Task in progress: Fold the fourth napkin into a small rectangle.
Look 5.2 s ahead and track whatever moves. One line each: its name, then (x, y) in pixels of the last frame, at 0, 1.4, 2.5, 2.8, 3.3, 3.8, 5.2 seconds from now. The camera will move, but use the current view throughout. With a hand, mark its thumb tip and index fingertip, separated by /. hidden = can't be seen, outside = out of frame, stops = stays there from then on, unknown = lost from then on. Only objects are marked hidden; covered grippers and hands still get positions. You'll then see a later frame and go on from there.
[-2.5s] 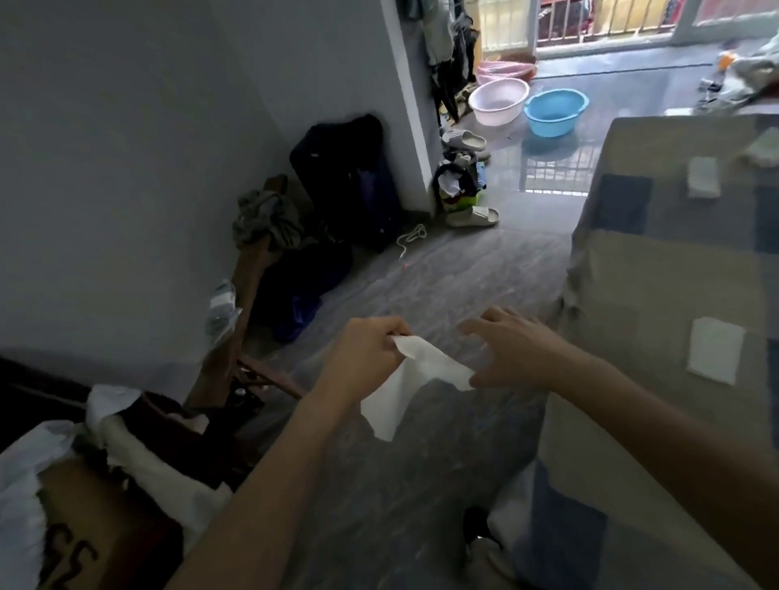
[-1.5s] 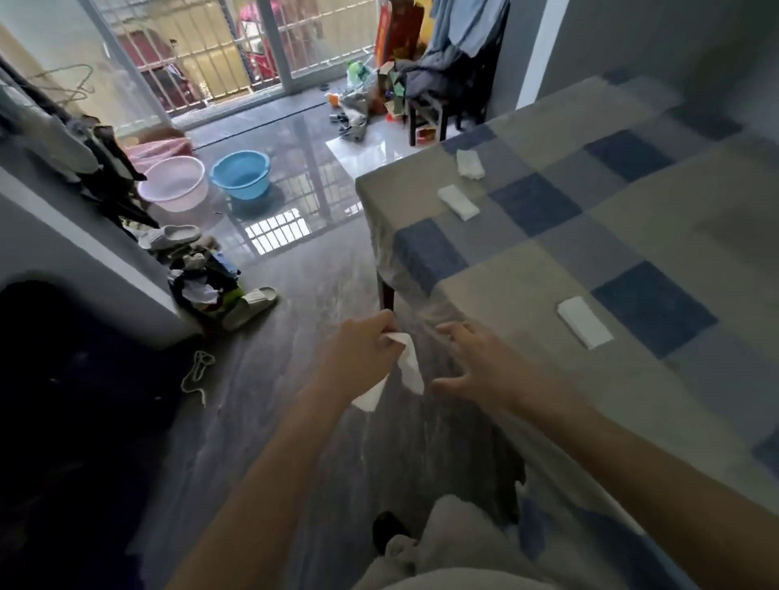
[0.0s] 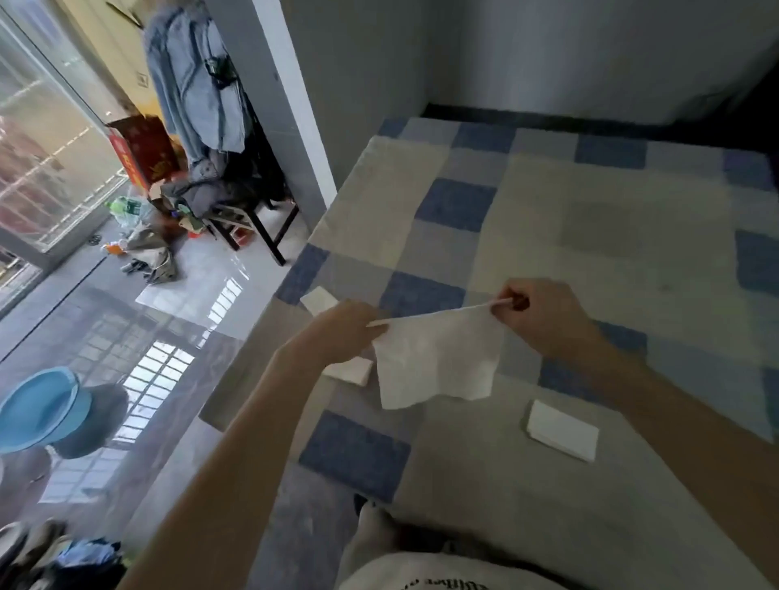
white paper napkin: (438, 355) (439, 410) (441, 408) (441, 409) (470, 401) (431, 397) (430, 404)
left hand: (385, 323)/(375, 340) (385, 414)/(376, 428) (444, 423)/(433, 390) (454, 429)/(425, 380) (449, 428)/(424, 377) (449, 440)/(427, 378) (441, 425)/(419, 379)
right hand: (496, 306)/(500, 316) (484, 390)/(497, 401) (481, 384)/(491, 389) (480, 386)/(490, 389) (407, 393)/(408, 371) (434, 402)/(435, 368) (448, 409)/(449, 376)

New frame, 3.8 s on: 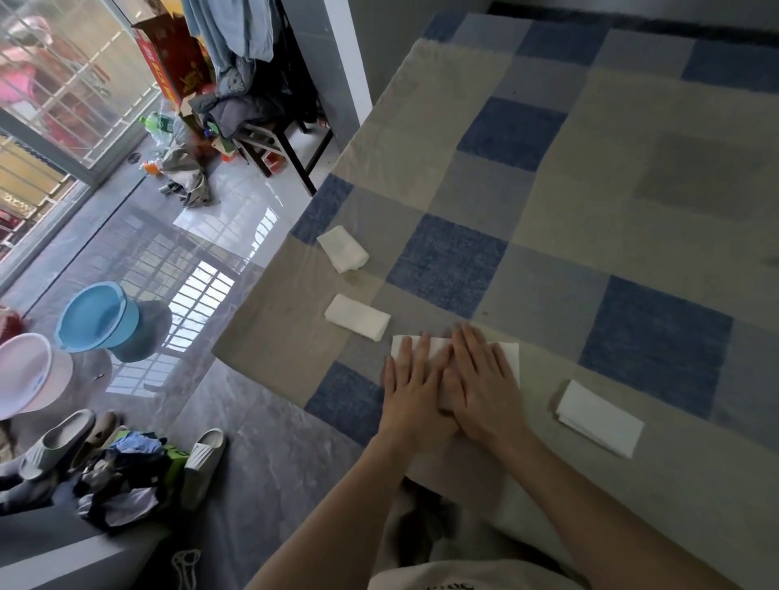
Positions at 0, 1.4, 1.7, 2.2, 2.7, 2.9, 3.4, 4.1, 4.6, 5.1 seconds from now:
white paper napkin: (450, 362) (448, 370) (455, 373) (458, 374) (461, 365) (472, 363) (474, 353) (462, 360) (453, 368) (493, 349)
left hand: (465, 410)/(448, 341) (458, 394)/(438, 341) (462, 399)/(441, 340) (463, 398)/(441, 336) (464, 390)/(442, 335) (449, 372)/(438, 345) (442, 347)/(442, 327) (457, 339)/(469, 300) (453, 357)/(490, 328) (482, 325)/(489, 314)
right hand: (453, 368)/(459, 330) (468, 377)/(474, 341) (469, 375)/(471, 331) (474, 366)/(491, 352) (492, 371)/(497, 362) (504, 357)/(505, 357) (501, 308)/(515, 313) (495, 342)/(494, 334) (485, 368)/(476, 362) (531, 313)/(532, 327)

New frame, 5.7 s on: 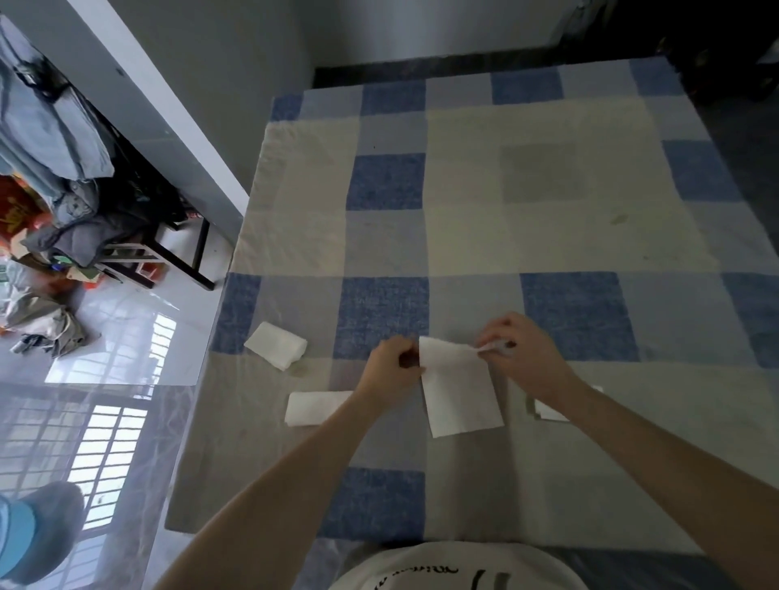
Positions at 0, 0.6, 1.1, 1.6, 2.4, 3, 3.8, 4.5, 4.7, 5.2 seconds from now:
white paper napkin: (459, 388) (459, 399) (461, 398) (453, 384) (463, 395) (471, 403) (468, 416) (464, 419) (482, 427) (436, 412)
left hand: (418, 370)/(419, 366) (426, 385)/(429, 368) (425, 375)/(425, 369) (473, 419)/(487, 381) (460, 418)/(460, 372) (467, 411)/(439, 365) (426, 414)/(442, 403) (409, 408)/(429, 393) (459, 445)/(481, 410) (476, 459)/(476, 402)
right hand: (481, 353)/(478, 349) (496, 422)/(481, 411) (501, 428)/(488, 416) (495, 423)/(485, 412) (465, 404)/(466, 366) (471, 397)/(473, 371) (513, 415)/(500, 410) (508, 430)/(494, 422) (504, 427)/(494, 421) (456, 430)/(459, 383)

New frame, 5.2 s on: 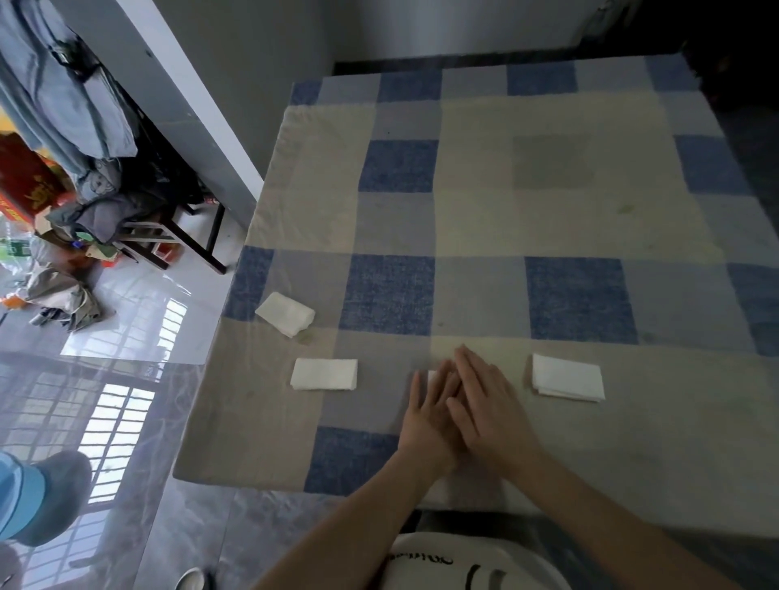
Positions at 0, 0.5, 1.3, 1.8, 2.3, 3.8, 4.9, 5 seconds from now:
white paper napkin: (436, 381) (465, 391) (460, 388) (538, 378) (568, 376) (325, 376) (276, 311) (280, 313)
left hand: (472, 429)/(475, 374) (458, 412)/(456, 368) (453, 390)/(451, 372) (513, 375)/(509, 378) (543, 374)/(533, 359) (297, 372)/(302, 368) (257, 300)/(259, 295) (261, 305)/(262, 300)
right hand: (454, 397)/(459, 353) (466, 406)/(483, 369) (481, 401)/(479, 370) (560, 383)/(567, 380) (586, 375)/(591, 363) (338, 369)/(347, 359) (287, 312)/(296, 314) (292, 311)/(304, 310)

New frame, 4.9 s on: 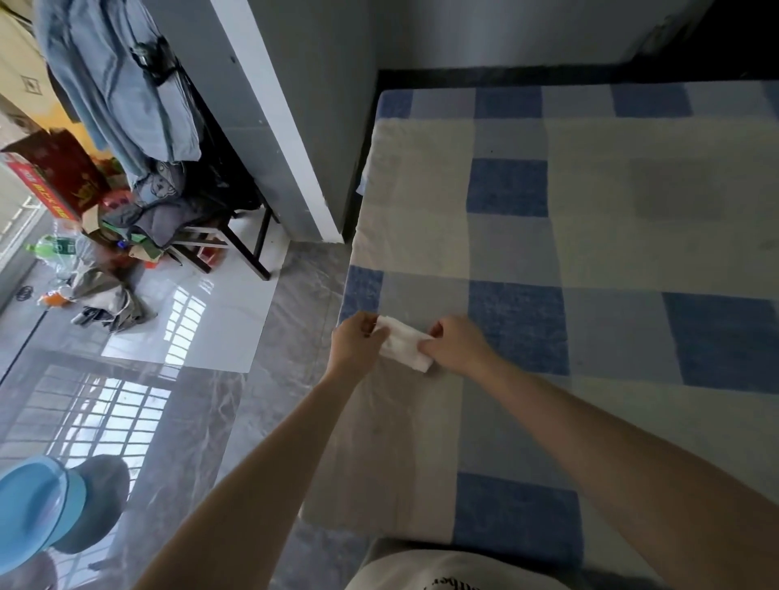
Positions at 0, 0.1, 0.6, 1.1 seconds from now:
white paper napkin: (404, 342) (405, 343) (413, 342) (532, 329)
left hand: (381, 328)/(379, 322) (382, 333)/(380, 326) (394, 327)/(392, 322) (509, 321)/(496, 314)
right hand: (422, 344)/(431, 347) (423, 342)/(433, 341) (424, 340)/(435, 337) (548, 319)/(559, 314)

